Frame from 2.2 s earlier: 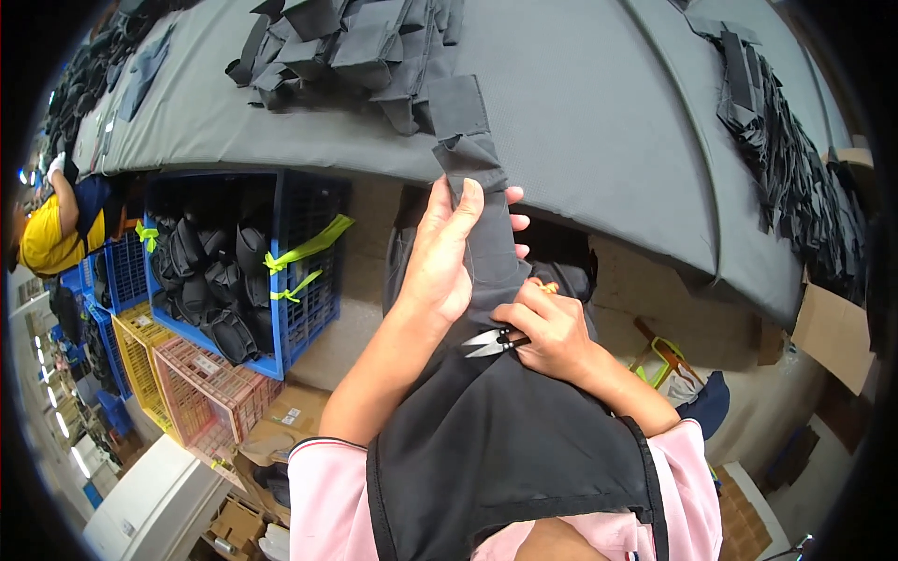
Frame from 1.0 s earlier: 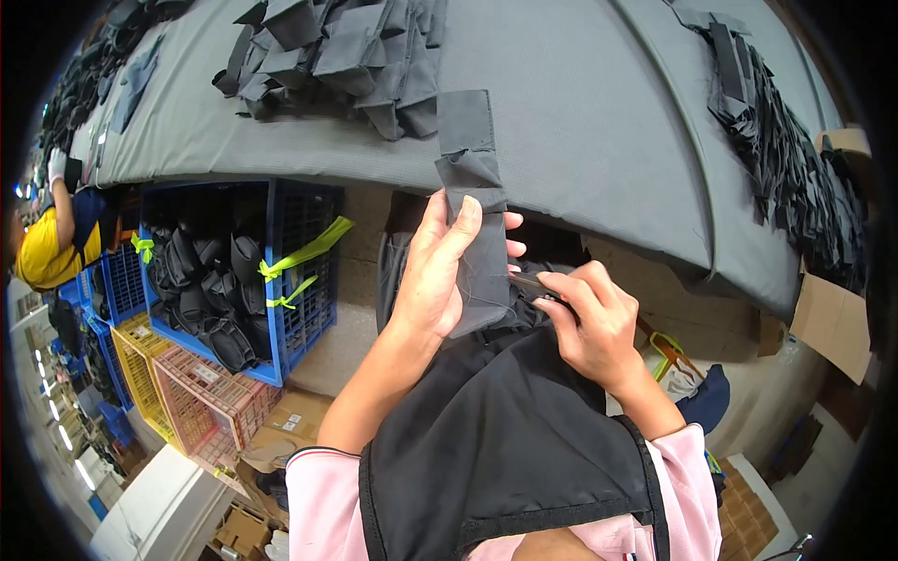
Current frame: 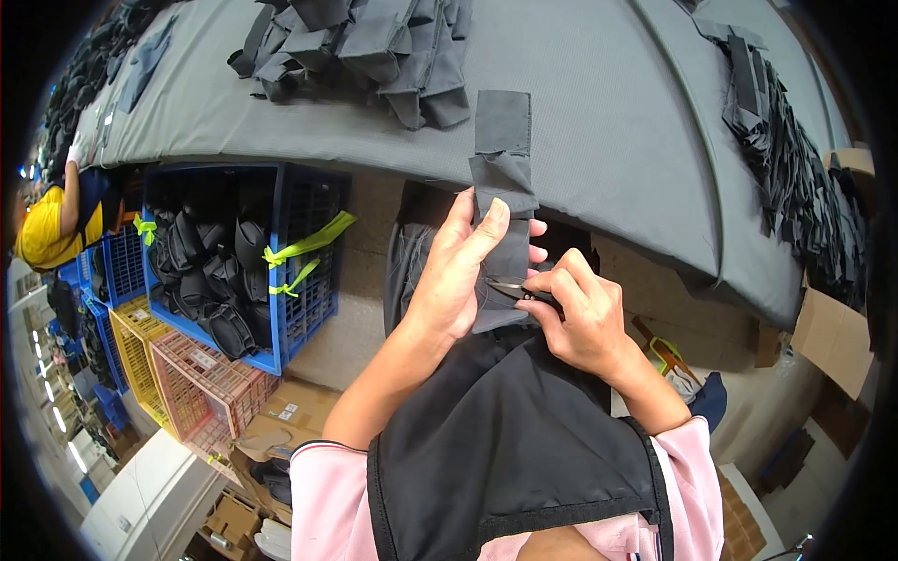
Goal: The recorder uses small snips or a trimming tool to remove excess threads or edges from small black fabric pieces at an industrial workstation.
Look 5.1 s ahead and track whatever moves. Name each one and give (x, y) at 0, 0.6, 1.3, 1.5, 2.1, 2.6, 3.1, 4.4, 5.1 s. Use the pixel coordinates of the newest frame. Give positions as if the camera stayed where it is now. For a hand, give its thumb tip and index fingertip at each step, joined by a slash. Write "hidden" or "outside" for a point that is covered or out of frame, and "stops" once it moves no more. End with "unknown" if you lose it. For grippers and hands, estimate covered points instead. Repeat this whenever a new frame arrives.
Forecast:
small thread snips: (522, 293) (571, 291) (608, 188) (554, 194) (578, 283) (572, 288) (582, 291) (578, 305) (576, 262)
gray sewn fabric strip: (507, 210) (509, 224) (542, 257) (550, 282) (519, 267) (519, 268) hidden (489, 249) (517, 266)
left hand: (498, 199)/(514, 198) (512, 265)/(510, 195) (548, 301)/(532, 272) (546, 317)/(528, 285) (529, 289)/(515, 264) (529, 294)/(514, 273) unknown
right hand: (526, 304)/(537, 286) (550, 278)/(560, 236) (577, 188)/(576, 196) (543, 200)/(532, 209) (568, 295)/(583, 269) (569, 299)/(582, 275) (571, 299)/(586, 280) (556, 313)/(569, 280) (549, 258)/(548, 272)

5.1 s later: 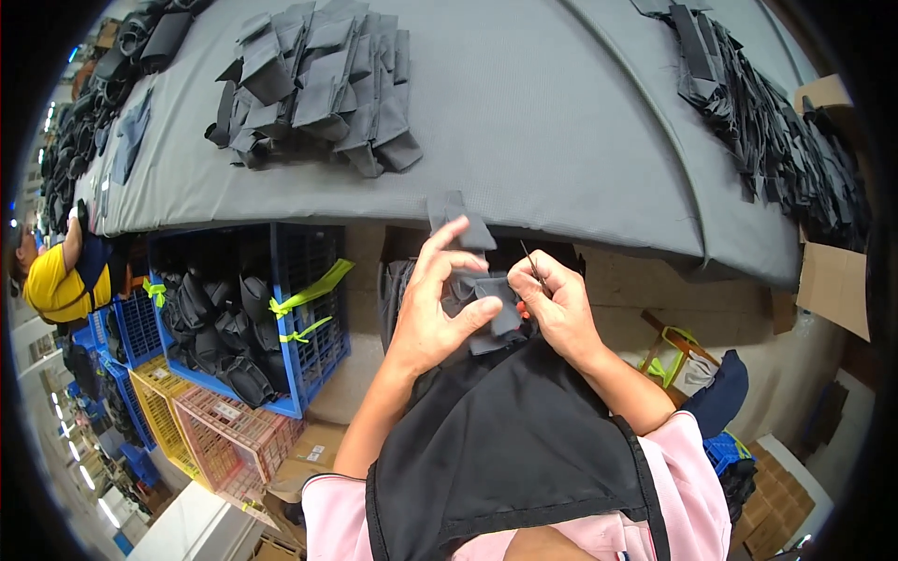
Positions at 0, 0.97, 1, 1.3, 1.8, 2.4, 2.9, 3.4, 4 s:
small thread snips: (537, 273) (516, 280) (518, 279) (513, 281) (502, 281) (536, 285) (537, 283) (524, 275) (543, 311)
gray sewn fabric strip: (480, 288) (475, 276) (475, 275) (470, 271) (478, 272) (484, 289) (494, 300) (498, 294) (481, 299)
left hand: (492, 304)/(471, 262) (477, 284)/(464, 287) (477, 284)/(464, 287) (481, 286)/(463, 289) (490, 292)/(468, 295) (471, 277)/(479, 276) (476, 284)/(496, 270) (481, 291)/(490, 308) (468, 266)/(472, 278)
right hand: (510, 274)/(513, 288) (520, 289)/(527, 269) (522, 290)/(529, 269) (520, 293)/(523, 266) (508, 291)/(510, 269) (530, 297)/(535, 273) (526, 294)/(533, 271) (507, 272)/(512, 267) (530, 322)/(540, 293)

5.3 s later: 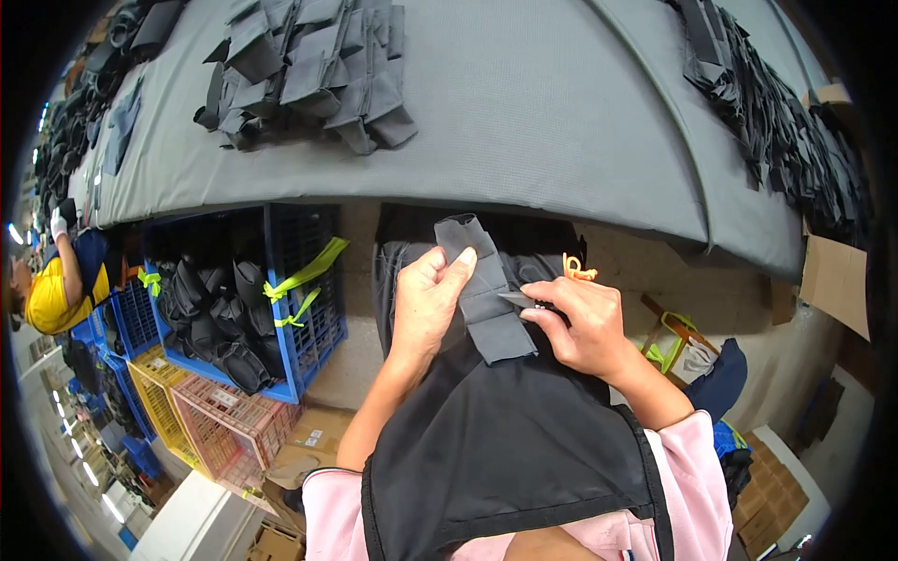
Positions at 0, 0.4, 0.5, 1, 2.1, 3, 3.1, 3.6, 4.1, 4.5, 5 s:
small thread snips: (530, 302) (518, 303) (512, 307) (527, 308) (522, 306) (513, 319) (509, 318) (537, 280) (511, 312) (522, 335) (539, 301)
left hand: (470, 250)/(459, 279) (473, 255)/(462, 280) (472, 258)/(466, 279) (475, 253)/(482, 255) (472, 249)/(462, 289) (482, 254)/(458, 295) (483, 257)/(459, 297) (491, 261)/(473, 299) (491, 259)/(469, 297) (490, 253)/(470, 293) (490, 251)/(467, 288)
right hand: (526, 312)/(532, 292) (524, 316)/(529, 298) (522, 319)/(526, 301) (527, 318)/(541, 301) (529, 318)/(540, 304) (521, 330)/(531, 314) (518, 331)/(526, 313) (530, 300)/(538, 278) (516, 321)/(524, 303) (522, 333)/(500, 305) (518, 316)/(523, 310)

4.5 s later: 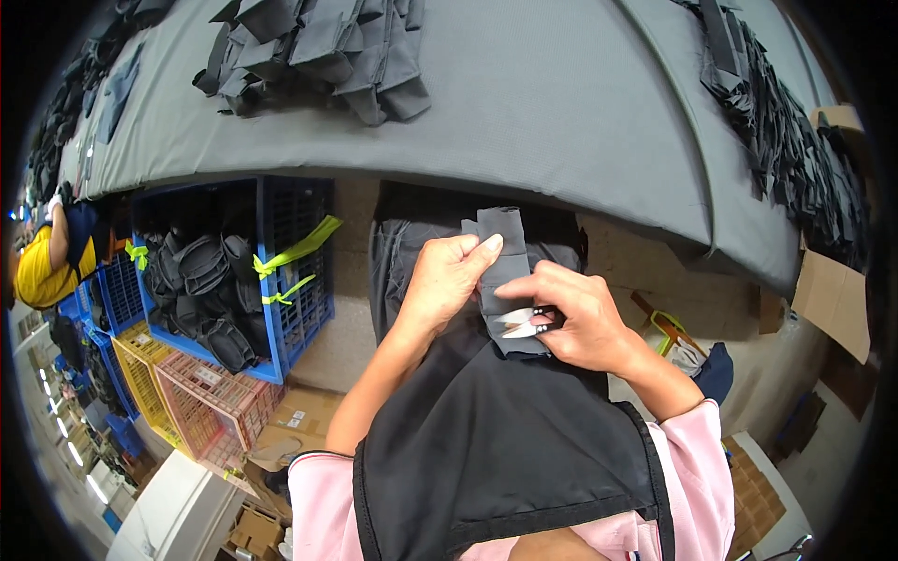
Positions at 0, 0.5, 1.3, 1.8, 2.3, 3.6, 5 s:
small thread snips: (530, 323) (550, 289) (509, 333) (594, 315) (518, 329) (538, 277) (717, 179)
gray sewn fabric strip: (505, 273) (506, 272) (509, 252) (510, 254) (514, 248) (516, 250) outside
left hand: (500, 237)/(477, 276) (500, 234)/(473, 271) (494, 217)/(466, 255) (496, 211)/(466, 247) (504, 214)/(474, 249) (499, 215)/(469, 248) (302, 29)/(292, 23)
right hand: (530, 321)/(511, 291) (527, 303)/(533, 298) (524, 315)/(516, 300) (543, 325)/(543, 316) (530, 308)/(508, 293) (520, 279)/(529, 263) (714, 160)/(706, 157)

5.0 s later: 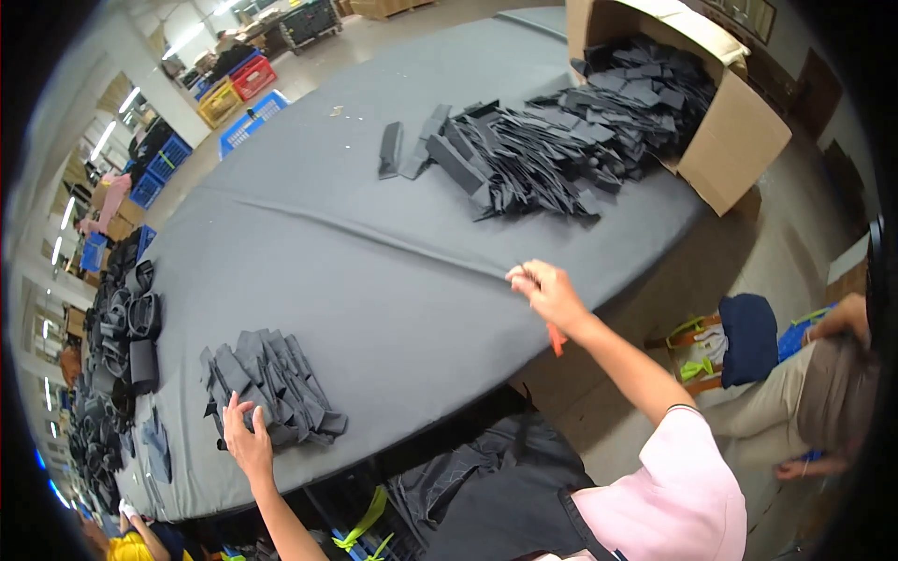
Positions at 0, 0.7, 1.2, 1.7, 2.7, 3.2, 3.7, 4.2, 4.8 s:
small thread snips: (530, 285) (486, 304) (452, 318) (459, 406) (473, 416) (480, 420) (449, 444) (443, 451) (460, 462)
gray fabric strip with black webbing: hidden (439, 188) (397, 288) (399, 398) (456, 397) (444, 448) (442, 470) (442, 477) (442, 484)
left hand: (258, 413)/(251, 411) (390, 449)/(383, 439) (393, 402)/(382, 382) (405, 403)/(392, 377) (448, 414)/(441, 394) (408, 425)/(438, 445) (400, 433)/(435, 449) (407, 437)/(435, 464) (411, 443)/(441, 465)
right hand: (512, 280)/(511, 281) (461, 217)/(465, 200) (445, 326)/(432, 303) (436, 425)/(426, 398) (487, 404)/(470, 376) (471, 441)/(455, 421) (475, 442)/(442, 433) (474, 444)/(444, 443) (481, 458)/(455, 452)

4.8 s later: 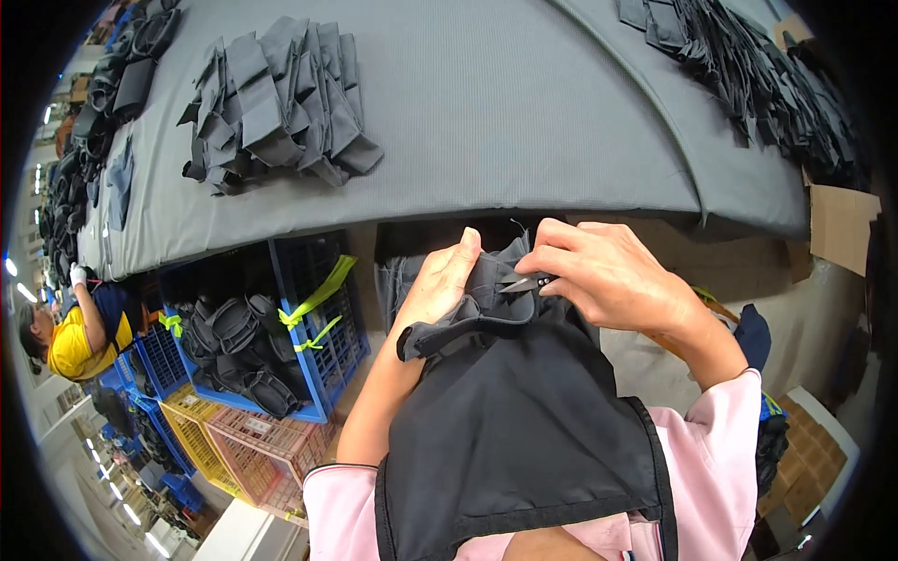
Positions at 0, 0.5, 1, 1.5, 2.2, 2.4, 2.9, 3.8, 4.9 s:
small thread snips: (530, 283) (519, 297) (521, 285) (531, 260) (501, 274) (506, 273) (518, 239) (484, 298) (485, 266)
gray fabric strip with black webbing: (484, 302) (477, 308) (482, 299) (491, 228) (459, 233) (461, 233) (452, 234) (437, 223) (448, 226)
left hand: (474, 225)/(489, 273) (477, 233)/(490, 281) (471, 234)/(486, 271) (488, 273)/(473, 221) (478, 270)/(425, 219) (480, 272)/(429, 222) (460, 244)/(447, 209) (409, 217)/(453, 199) (425, 232)/(467, 213)
right hand: (558, 291)/(536, 268) (544, 296)/(529, 284) (548, 289)/(524, 266) (517, 260)/(511, 250) (522, 293)/(514, 263) (520, 292)/(515, 264) (512, 256)/(514, 230) (495, 308)/(491, 284) (493, 277)/(492, 253)

